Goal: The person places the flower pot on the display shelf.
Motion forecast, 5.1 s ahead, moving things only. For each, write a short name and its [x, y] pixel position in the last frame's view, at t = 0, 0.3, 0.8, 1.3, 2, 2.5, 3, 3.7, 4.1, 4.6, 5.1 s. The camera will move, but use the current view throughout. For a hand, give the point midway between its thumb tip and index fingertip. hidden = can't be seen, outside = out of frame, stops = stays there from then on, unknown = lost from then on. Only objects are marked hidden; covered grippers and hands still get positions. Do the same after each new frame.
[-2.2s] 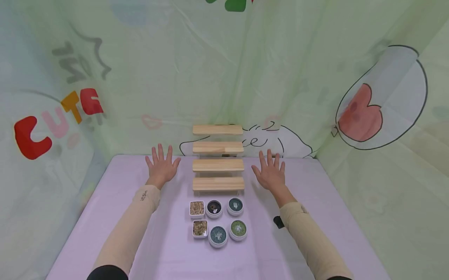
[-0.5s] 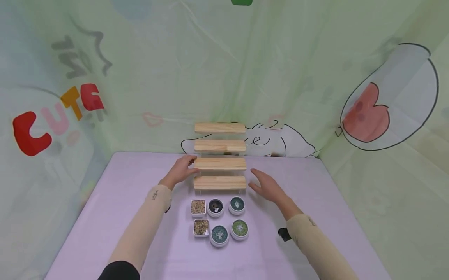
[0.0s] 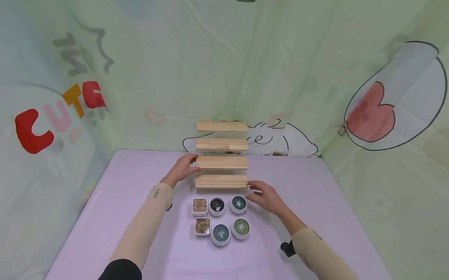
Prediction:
round white pot with dark teal top: [239, 205] [239, 205] [238, 204] [238, 202] [227, 170] [223, 145] [218, 133] [215, 125] [215, 123] [212, 122] [211, 121]
right hand: [258, 188] [258, 194] [251, 202] [250, 200] [240, 170] [234, 145] [229, 132] [227, 124] [226, 122] [224, 120] [227, 120]

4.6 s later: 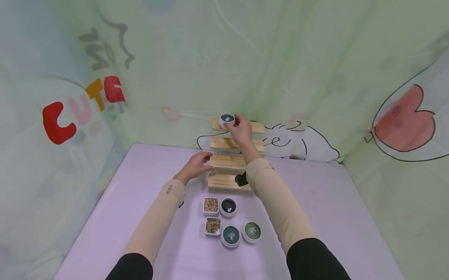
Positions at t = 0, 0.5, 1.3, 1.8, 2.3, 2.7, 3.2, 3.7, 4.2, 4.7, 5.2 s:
round white pot with green top: [252, 232] [252, 232] [252, 232] [252, 232] [252, 232] [252, 231] [253, 231] [253, 225] [254, 200] [261, 169] [261, 149]
right hand: [240, 119] [244, 120] [255, 162] [260, 197] [261, 220] [261, 228] [262, 229] [262, 223] [265, 199] [272, 168] [273, 147]

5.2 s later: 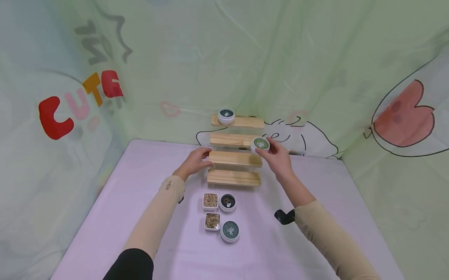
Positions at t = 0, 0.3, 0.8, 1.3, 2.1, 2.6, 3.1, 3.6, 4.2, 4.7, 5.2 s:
round white pot with green top: [260, 145] [259, 135] [256, 124] [254, 120] stops
right hand: [272, 143] [271, 133] [267, 121] [266, 116] [269, 117] [268, 135] [261, 172] [254, 209] [243, 230] [241, 229] [243, 225]

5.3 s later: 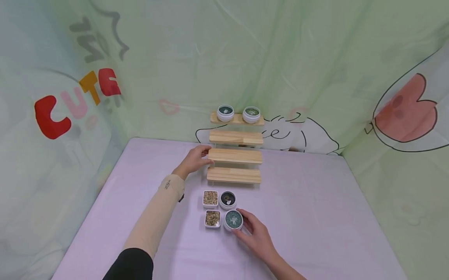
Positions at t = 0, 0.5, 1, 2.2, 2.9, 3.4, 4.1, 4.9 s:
round white pot with speckled teal top: [234, 220] [235, 200] [233, 185] [231, 144] [231, 136] [229, 134] stops
right hand: [245, 219] [247, 200] [245, 184] [244, 142] [243, 134] [240, 131] [240, 131] [249, 158]

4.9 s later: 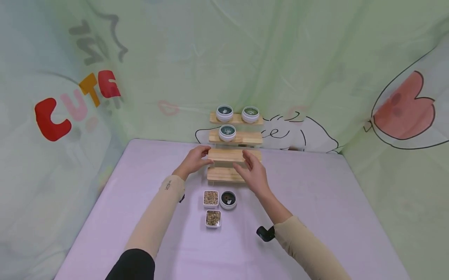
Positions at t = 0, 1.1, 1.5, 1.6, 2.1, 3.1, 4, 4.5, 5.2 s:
round white pot with black top: [228, 199] [228, 199] [228, 199] [228, 199] [228, 198] [242, 158] [248, 135] stops
right hand: [249, 157] [244, 198] [241, 198] [240, 199] [240, 197] [253, 158] [260, 134] [261, 132] [263, 140]

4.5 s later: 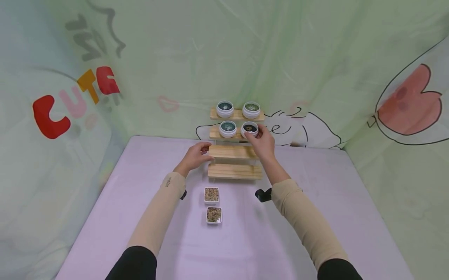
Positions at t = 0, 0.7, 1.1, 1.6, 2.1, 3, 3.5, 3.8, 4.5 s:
square white pot with brown pebbles: [214, 215] [214, 215] [214, 215] [214, 215] [214, 215] [214, 215] [214, 215] [214, 215] [226, 186]
right hand: [262, 129] [264, 137] [257, 155] [245, 185] [233, 212] [228, 215] [227, 214] [228, 214] [240, 187]

